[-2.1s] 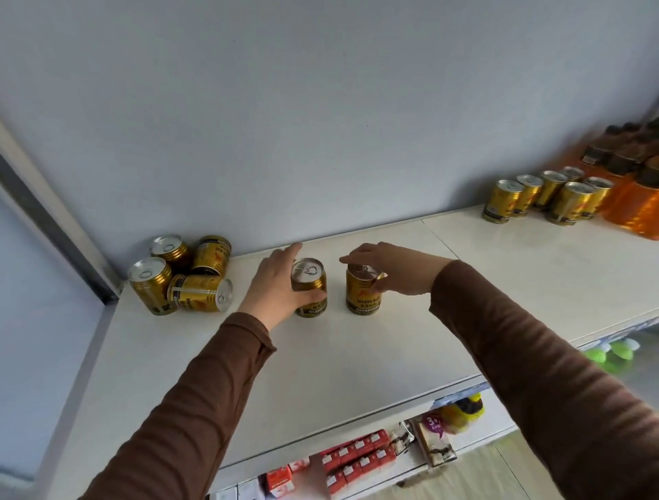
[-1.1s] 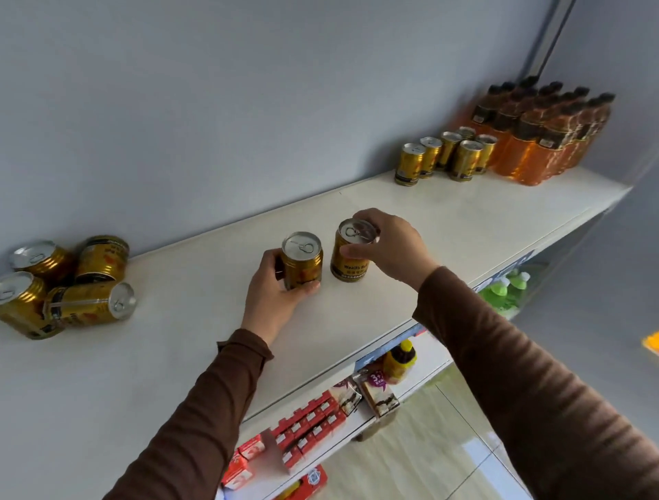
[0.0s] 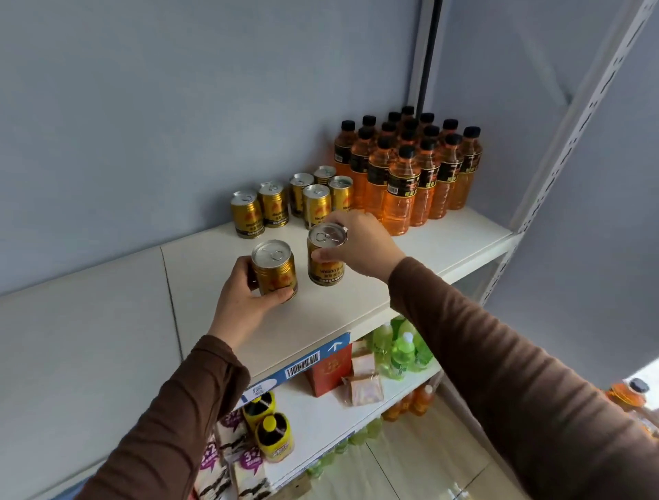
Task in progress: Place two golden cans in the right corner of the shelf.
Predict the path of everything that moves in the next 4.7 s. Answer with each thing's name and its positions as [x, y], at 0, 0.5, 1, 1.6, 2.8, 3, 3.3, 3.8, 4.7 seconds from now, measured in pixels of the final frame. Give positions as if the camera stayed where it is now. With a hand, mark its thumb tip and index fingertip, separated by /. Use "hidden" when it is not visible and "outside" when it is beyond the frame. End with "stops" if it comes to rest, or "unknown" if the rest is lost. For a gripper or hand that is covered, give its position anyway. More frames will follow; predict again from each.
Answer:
golden drink can: [274, 270] [262, 239] [257, 226] stops
golden drink can: [326, 255] [295, 220] [286, 218] stops
left hand: [293, 291]/[268, 264] [282, 255]/[257, 237] [279, 242]/[248, 229] [277, 242]/[250, 229] [253, 259]/[224, 236] [220, 275]/[187, 248] [112, 349]/[68, 316] outside outside
right hand: [313, 253]/[323, 224] [286, 216]/[293, 198] [278, 212]/[288, 198] [282, 210]/[295, 199] [274, 202]/[272, 180] [255, 235]/[249, 211] [157, 312]/[150, 278] outside outside

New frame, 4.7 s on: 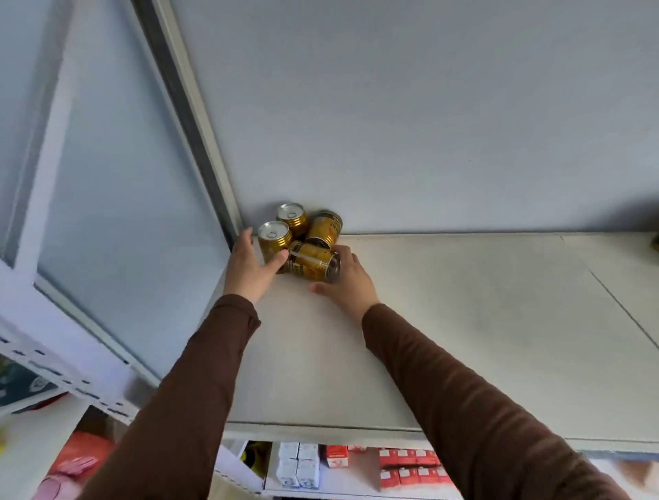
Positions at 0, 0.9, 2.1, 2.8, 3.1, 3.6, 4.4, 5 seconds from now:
golden drink can: [274, 243] [352, 283] [410, 288] outside outside outside outside outside
golden drink can: [313, 263] [404, 282] [481, 304] outside outside outside outside outside
left hand: [287, 252]/[252, 229] [363, 289]/[352, 258] [424, 324]/[407, 285] outside outside outside outside outside
right hand: [310, 286]/[333, 248] [400, 278]/[399, 247] [472, 300]/[490, 273] outside outside outside outside outside

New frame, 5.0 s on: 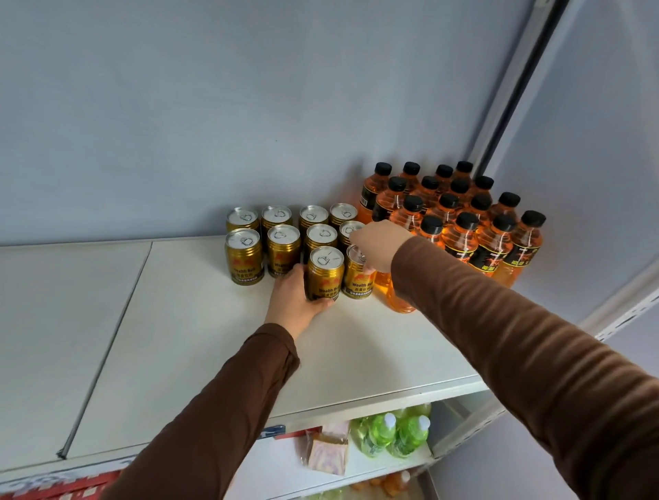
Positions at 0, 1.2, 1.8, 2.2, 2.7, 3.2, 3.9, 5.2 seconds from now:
left hand: [332, 300]/[312, 276] [337, 299]/[312, 275] [291, 315]/[280, 276] [128, 351]/[110, 299] outside outside outside outside
right hand: [358, 251]/[360, 243] [362, 254]/[367, 249] [335, 248]/[333, 225] [167, 318]/[168, 275] outside outside outside outside

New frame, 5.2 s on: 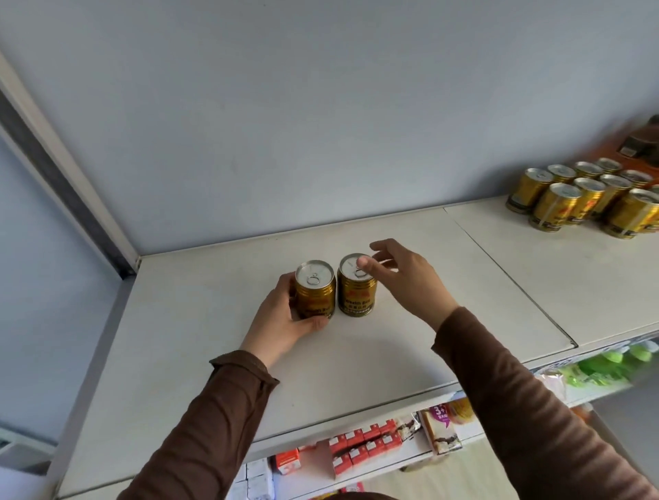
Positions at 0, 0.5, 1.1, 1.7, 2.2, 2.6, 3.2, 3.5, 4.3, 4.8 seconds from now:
golden drink can: [315, 290] [329, 289] [554, 307] [642, 274] [585, 232] [558, 231] [550, 230] [549, 229] [569, 229] [557, 221]
golden drink can: [356, 286] [378, 287] [637, 324] outside [644, 219] [615, 217] [616, 216] [616, 217] [626, 215] [635, 212]
left hand: [329, 321]/[310, 280] [347, 318]/[327, 286] [592, 349]/[561, 306] outside/[655, 269] [627, 249]/[596, 219] [600, 245]/[568, 223] [591, 247]/[562, 226] [591, 245]/[562, 226] [613, 210]/[585, 197] outside/[640, 173]
right hand: [358, 259]/[369, 248] [368, 286]/[380, 254] [651, 325]/[651, 285] outside [655, 215]/[648, 195] [622, 213]/[622, 201] [621, 209]/[618, 196] [620, 211]/[615, 197] [630, 207]/[620, 198] outside

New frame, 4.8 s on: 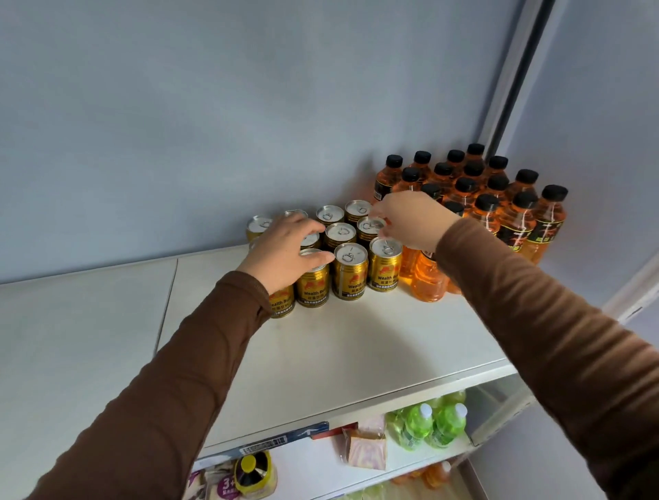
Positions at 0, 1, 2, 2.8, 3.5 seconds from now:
left hand: [332, 253]/[324, 228] [369, 251]/[366, 219] [498, 206]/[491, 189] [479, 213]/[463, 200] [476, 240]/[458, 191]
right hand: [380, 228]/[371, 213] [386, 235]/[380, 218] [534, 200]/[523, 186] [560, 193]/[540, 182] [533, 246]/[518, 224]

